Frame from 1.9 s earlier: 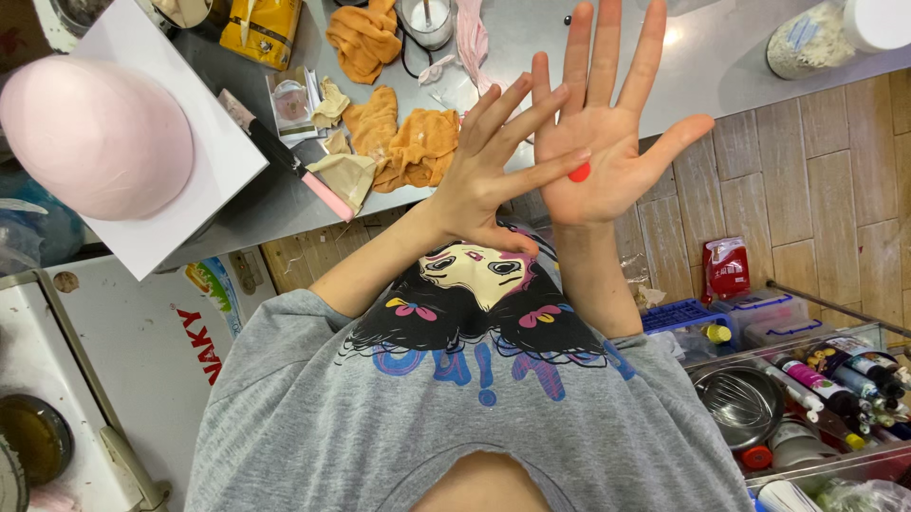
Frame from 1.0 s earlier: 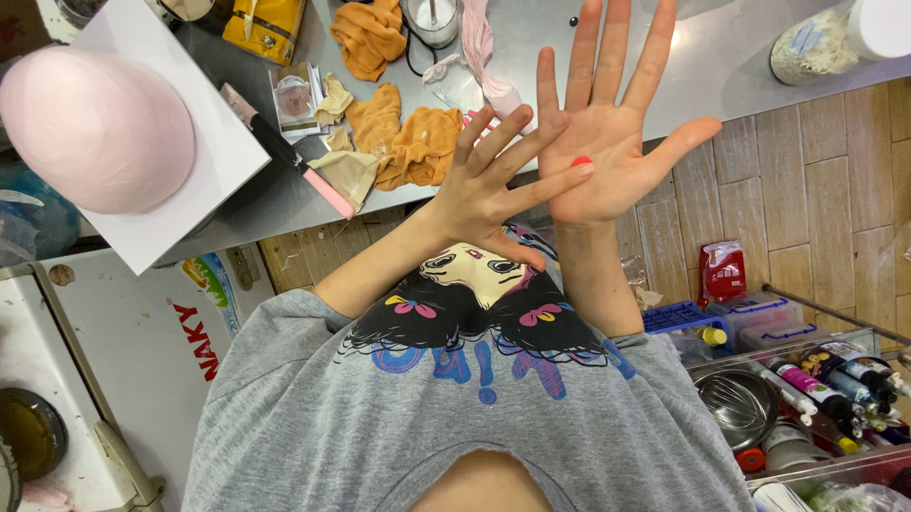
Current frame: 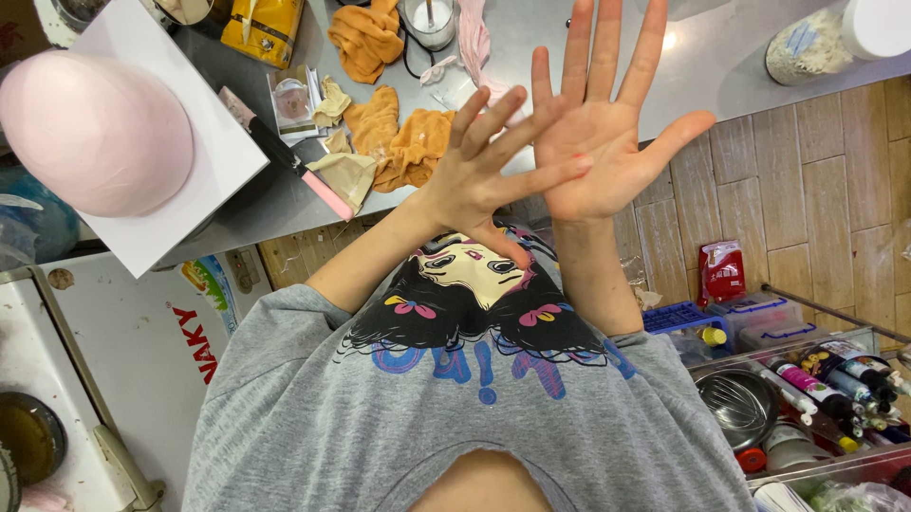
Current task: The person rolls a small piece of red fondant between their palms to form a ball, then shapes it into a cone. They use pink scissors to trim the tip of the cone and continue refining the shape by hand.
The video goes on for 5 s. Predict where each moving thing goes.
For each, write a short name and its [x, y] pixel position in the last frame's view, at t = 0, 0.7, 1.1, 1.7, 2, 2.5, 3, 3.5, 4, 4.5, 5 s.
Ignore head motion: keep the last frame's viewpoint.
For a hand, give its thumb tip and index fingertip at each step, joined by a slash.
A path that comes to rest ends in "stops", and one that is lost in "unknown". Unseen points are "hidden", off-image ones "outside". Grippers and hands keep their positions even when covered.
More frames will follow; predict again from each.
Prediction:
small red fondant piece: [578, 164] [579, 163] [581, 163] [578, 163] [579, 160] [575, 162] [573, 158] [580, 162] [575, 166] [548, 178] [541, 183]
left hand: [532, 276]/[578, 166] [533, 275]/[567, 159] [531, 283]/[567, 168] [544, 268]/[571, 151] [543, 270]/[581, 161] [524, 239]/[559, 141] [560, 168]/[581, 126] [578, 191]/[589, 140] [571, 196]/[576, 146] [529, 205]/[546, 171] [524, 189]/[534, 167]
right hand: [725, 119]/[660, 7] [729, 121]/[669, 4] [734, 123]/[673, 5] [728, 123]/[667, 6] [726, 117]/[663, 4] [727, 119]/[659, 4] [739, 148]/[633, 0] [744, 144]/[654, 3] [737, 153]/[644, 9] [661, 111]/[571, 27] [644, 109]/[560, 36]

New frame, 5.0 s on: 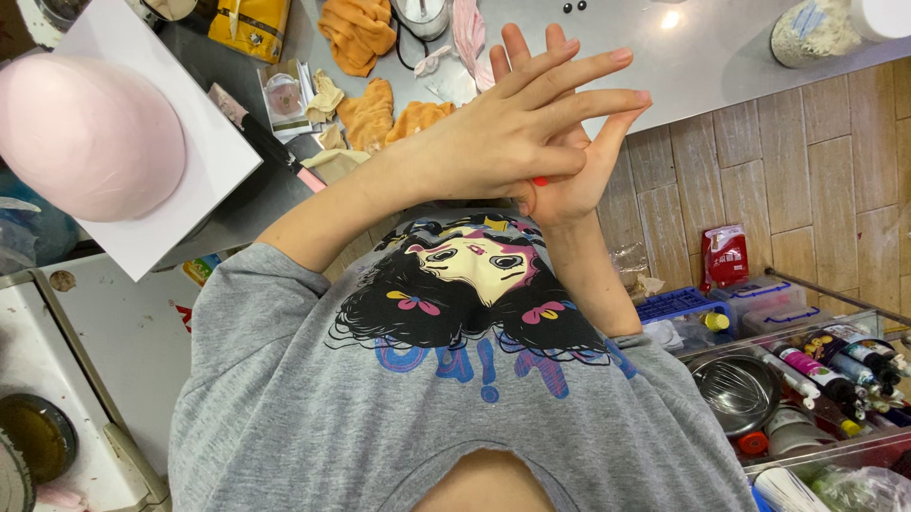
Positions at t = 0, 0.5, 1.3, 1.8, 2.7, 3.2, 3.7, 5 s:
small red fondant piece: [539, 181] [538, 176] [534, 170] [529, 159] [521, 139] [543, 116] [537, 129] [530, 146]
left hand: [522, 187]/[531, 165] [526, 177]/[543, 158] [516, 183]/[536, 157] [528, 148]/[524, 141] [512, 135]/[514, 103] [532, 144]/[521, 101] [523, 127]/[534, 105] [527, 163]/[538, 139]
right hand: [645, 102]/[557, 27] [637, 97]/[553, 24] [632, 90]/[541, 21] [587, 97]/[518, 90] [520, 148]/[528, 118] [553, 123]/[554, 108] [549, 130]/[552, 114] [541, 147]/[571, 100]

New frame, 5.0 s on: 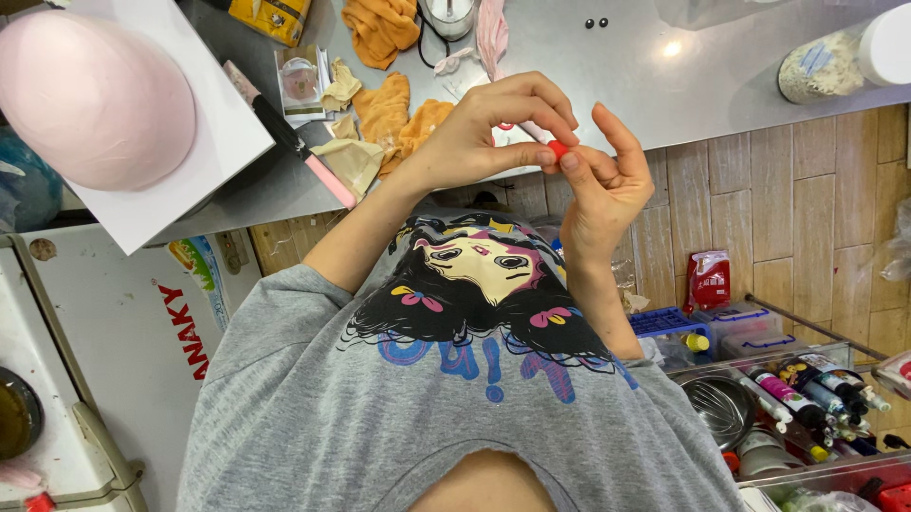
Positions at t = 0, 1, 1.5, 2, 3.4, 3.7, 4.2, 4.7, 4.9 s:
small red fondant piece: [557, 149] [559, 152] [560, 138] [559, 131] [558, 133] [551, 144] [558, 147] [585, 147] [581, 152]
left hand: [555, 165]/[568, 143] [551, 155]/[557, 141] [552, 139]/[559, 123] [550, 124]/[554, 98] [553, 126]/[560, 91] [557, 136]/[567, 92] [557, 140]/[569, 75] [580, 144]/[588, 101] [585, 139]/[598, 89]
right hand: [565, 152]/[598, 109] [571, 154]/[603, 107] [560, 153]/[602, 111] [569, 134]/[581, 119] [558, 144]/[596, 114] [547, 154]/[593, 108] [558, 152]/[601, 108] [580, 161]/[599, 136] [577, 161]/[619, 116]

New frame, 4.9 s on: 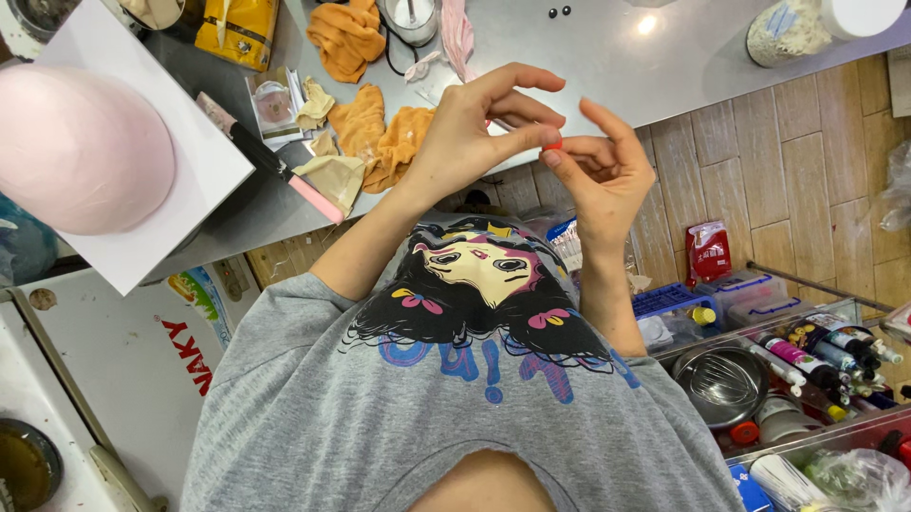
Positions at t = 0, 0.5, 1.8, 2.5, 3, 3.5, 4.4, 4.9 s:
small red fondant piece: [552, 144] [543, 131] [472, 100] [354, 131] hidden hidden [633, 69] [633, 69]
left hand: [553, 132]/[559, 81] [535, 110]/[543, 56] [465, 97]/[472, 83] [349, 134]/[350, 122] [462, 121]/[465, 100] [626, 79]/[637, 53] [606, 108]/[639, 60] [618, 70]/[639, 58]
right hand: [551, 153]/[586, 104] [540, 143]/[579, 87] [546, 133]/[557, 116] [444, 94]/[447, 79] [500, 137]/[506, 123] [673, 168]/[683, 160] [593, 259]/[596, 254] [597, 258]/[600, 254]

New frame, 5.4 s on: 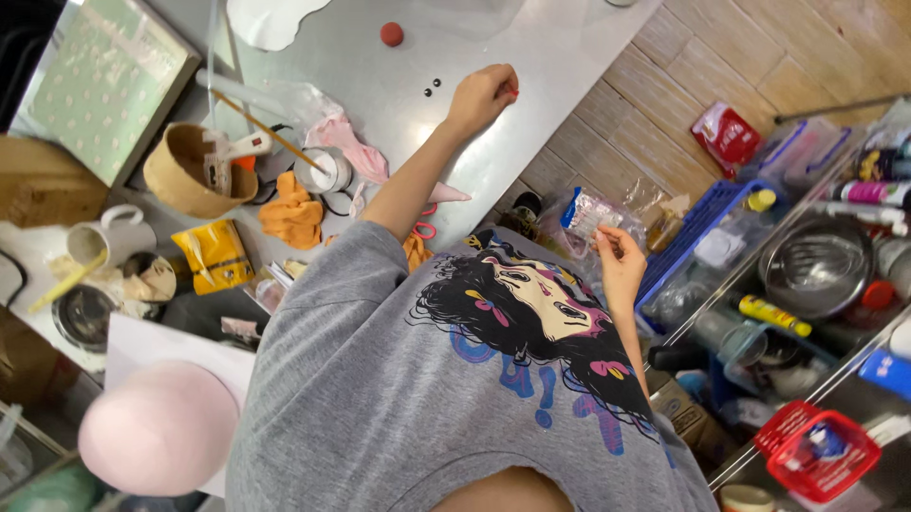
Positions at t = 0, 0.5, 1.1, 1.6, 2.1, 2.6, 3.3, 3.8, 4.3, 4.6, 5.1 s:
small red fondant piece: [512, 94] [464, 74] [407, 52] [407, 53] [407, 53] [409, 50] [411, 44] [395, 53] [363, 431] outside outside
left hand: [511, 98]/[510, 89] [400, 67]/[389, 47] [405, 51]/[380, 42] [427, 152]/[425, 149] [434, 278]/[428, 273] [382, 336]/[378, 330] [423, 270]/[419, 262] [421, 287]/[415, 279] [371, 431]/[349, 428] outside outside
right hand: [601, 233]/[601, 227] [603, 205]/[602, 198] [602, 197]/[601, 190] [538, 106]/[538, 97] [416, 55]/[425, 42] [410, 55]/[417, 45] [415, 44]/[419, 31] [395, 53]/[396, 35] [377, 400]/[338, 389] [366, 508]/[358, 508] outside

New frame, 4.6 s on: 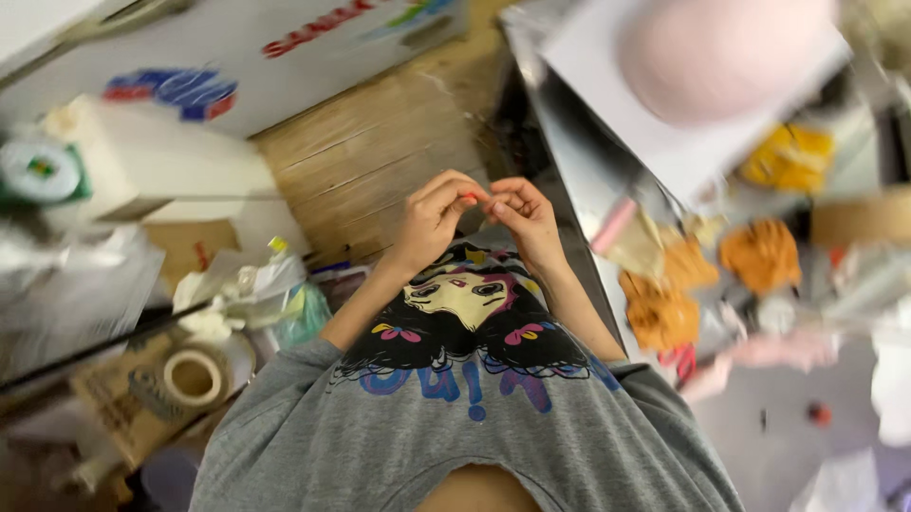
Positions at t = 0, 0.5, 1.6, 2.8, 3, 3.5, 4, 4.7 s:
small red fondant piece: [471, 196] [193, 42] hidden hidden hidden hidden hidden hidden
left hand: [479, 200]/[484, 194] [217, 38]/[206, 39] outside outside outside outside [86, 82]/[202, 111] [574, 354]/[722, 441]
right hand: [497, 208]/[493, 191] [268, 17]/[259, 30] outside outside outside outside [242, 153]/[331, 182] [560, 411]/[637, 484]

